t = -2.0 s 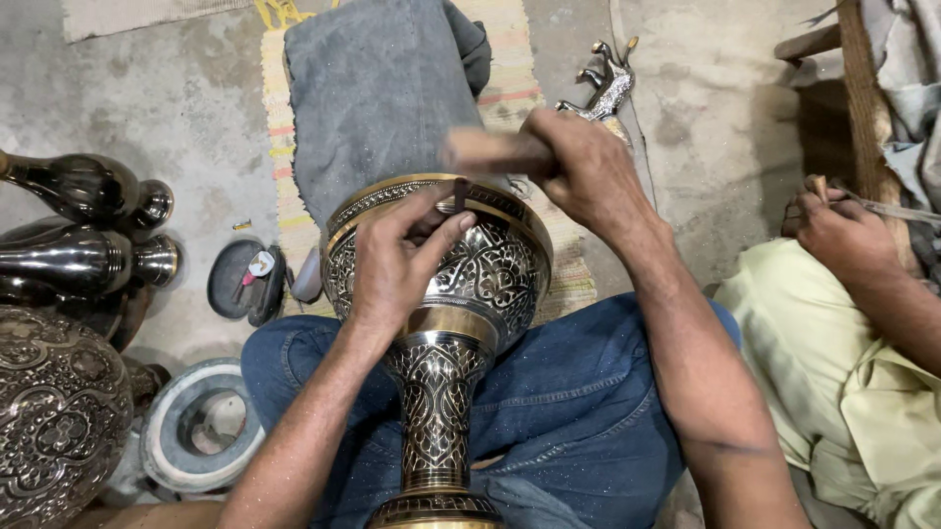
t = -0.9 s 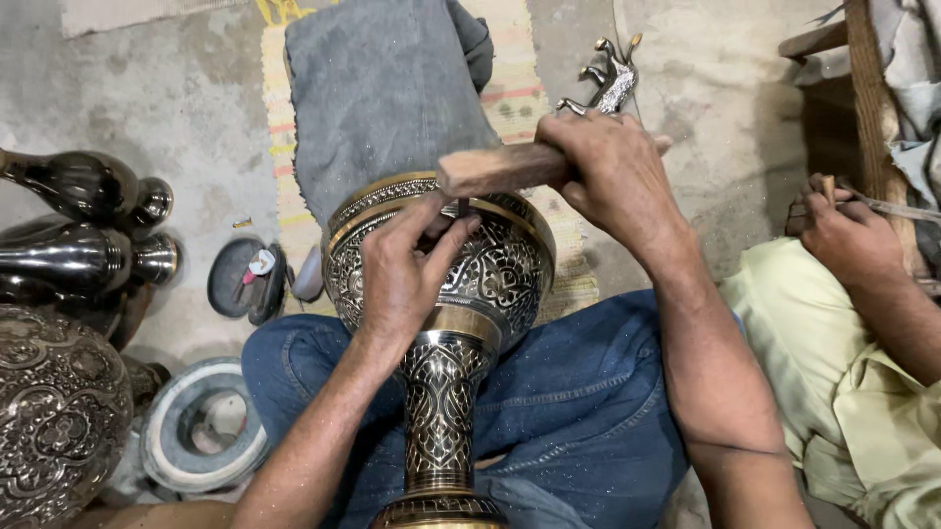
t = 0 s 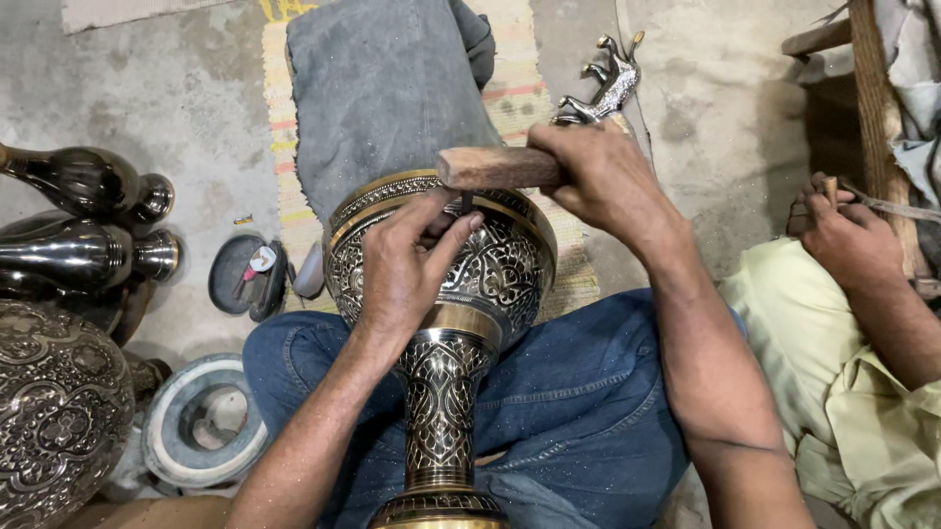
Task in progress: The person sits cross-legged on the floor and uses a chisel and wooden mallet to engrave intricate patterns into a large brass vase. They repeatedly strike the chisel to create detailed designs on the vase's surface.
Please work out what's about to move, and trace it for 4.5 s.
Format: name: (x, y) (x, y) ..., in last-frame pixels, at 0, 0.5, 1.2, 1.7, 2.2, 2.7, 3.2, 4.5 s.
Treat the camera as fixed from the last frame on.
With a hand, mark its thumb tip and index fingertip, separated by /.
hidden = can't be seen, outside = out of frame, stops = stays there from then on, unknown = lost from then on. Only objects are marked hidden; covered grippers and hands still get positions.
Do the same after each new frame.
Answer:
wooden mallet stick: (529, 168) (516, 168) (515, 170) (522, 160) (549, 105) (522, 149) (553, 100) (550, 179)
small metal chisel: (463, 204) (459, 206) (459, 209) (464, 206) (469, 194) (465, 194) (461, 200) (295, 216)
left hand: (476, 223)/(461, 196) (472, 225)/(460, 199) (471, 228)/(456, 219) (473, 226)/(459, 194) (476, 221)/(467, 184) (473, 218)/(464, 178) (472, 227)/(461, 191) (315, 223)/(299, 197)
right hand: (545, 179)/(544, 163) (532, 178)/(523, 150) (525, 173)/(525, 147) (539, 167)/(533, 137) (527, 164)/(539, 141) (535, 167)/(531, 128) (525, 152)/(544, 143) (502, 196)/(532, 149)

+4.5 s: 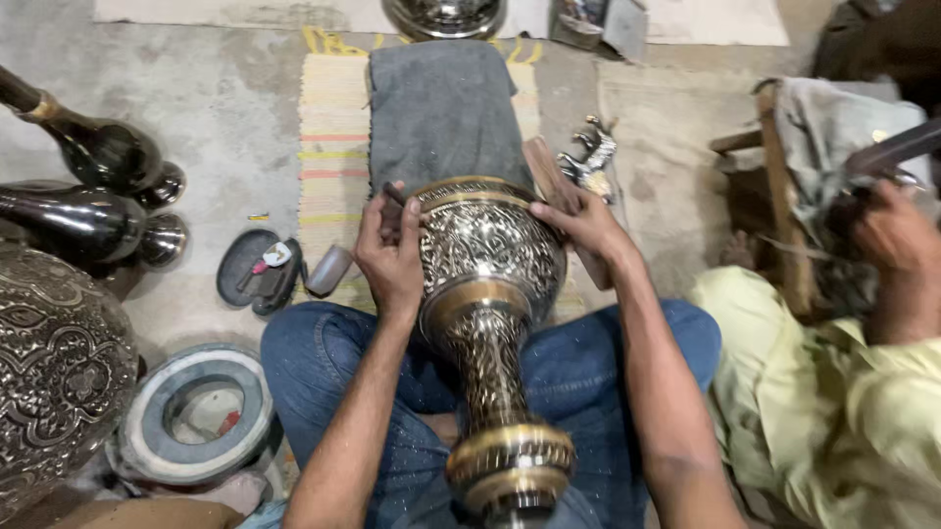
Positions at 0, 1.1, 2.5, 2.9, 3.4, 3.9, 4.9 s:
wooden mallet stick: (566, 206) (572, 213) (691, 377) (635, 295) (586, 240) (593, 200) (597, 170)
small metal chisel: (394, 197) (412, 207) (421, 197) (416, 197) (432, 200) (458, 180) (545, 189)
left hand: (411, 204)/(398, 184) (417, 209)/(404, 189) (428, 212)/(414, 191) (424, 204)/(411, 189) (436, 208)/(426, 190) (473, 192)/(462, 174) (551, 209)/(542, 185)
right hand: (535, 211)/(549, 186) (542, 221)/(560, 194) (697, 363)/(672, 376) (613, 293)/(637, 287) (568, 225)/(563, 225) (566, 200)/(591, 190) (605, 185)/(610, 162)

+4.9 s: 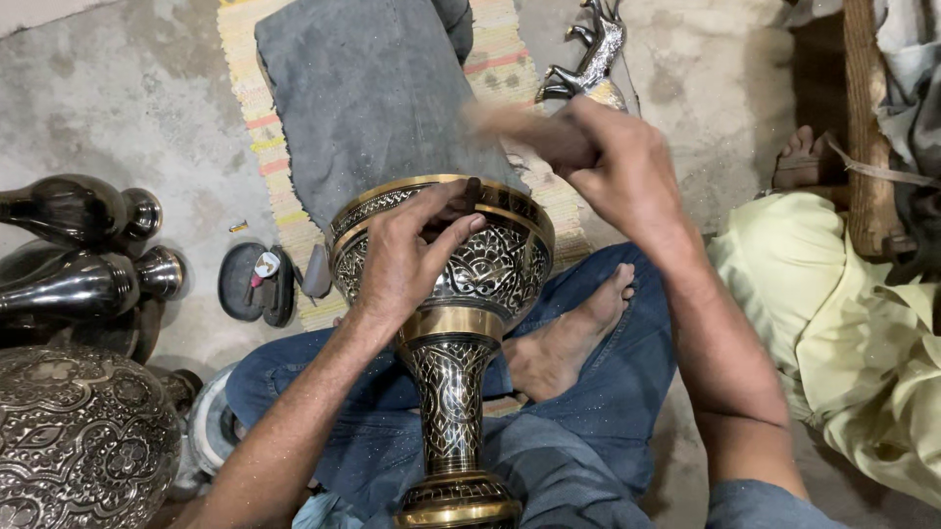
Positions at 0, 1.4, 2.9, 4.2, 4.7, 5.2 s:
large engraved brass vase: (447, 317) (468, 295) (454, 325) (443, 333) (453, 329) (448, 315)
wooden mallet stick: (547, 140) (631, 282) hidden hidden hidden hidden
small metal chisel: (468, 195) (237, 296) (368, 307) (386, 293) hidden hidden
gray sharpening stone: (316, 272) (316, 272) (460, 221) (440, 230) (427, 237) (422, 230)
left hand: (478, 226)/(465, 187) (263, 289)/(251, 288) (363, 316)/(369, 281) (380, 306)/(382, 281) (395, 321)/(392, 276) (399, 290)/(399, 260)
right hand: (563, 159)/(564, 125) (599, 290)/(632, 258) (415, 325)/(419, 217) (404, 331)/(427, 229) (409, 318)/(418, 217) (408, 319)/(423, 215)

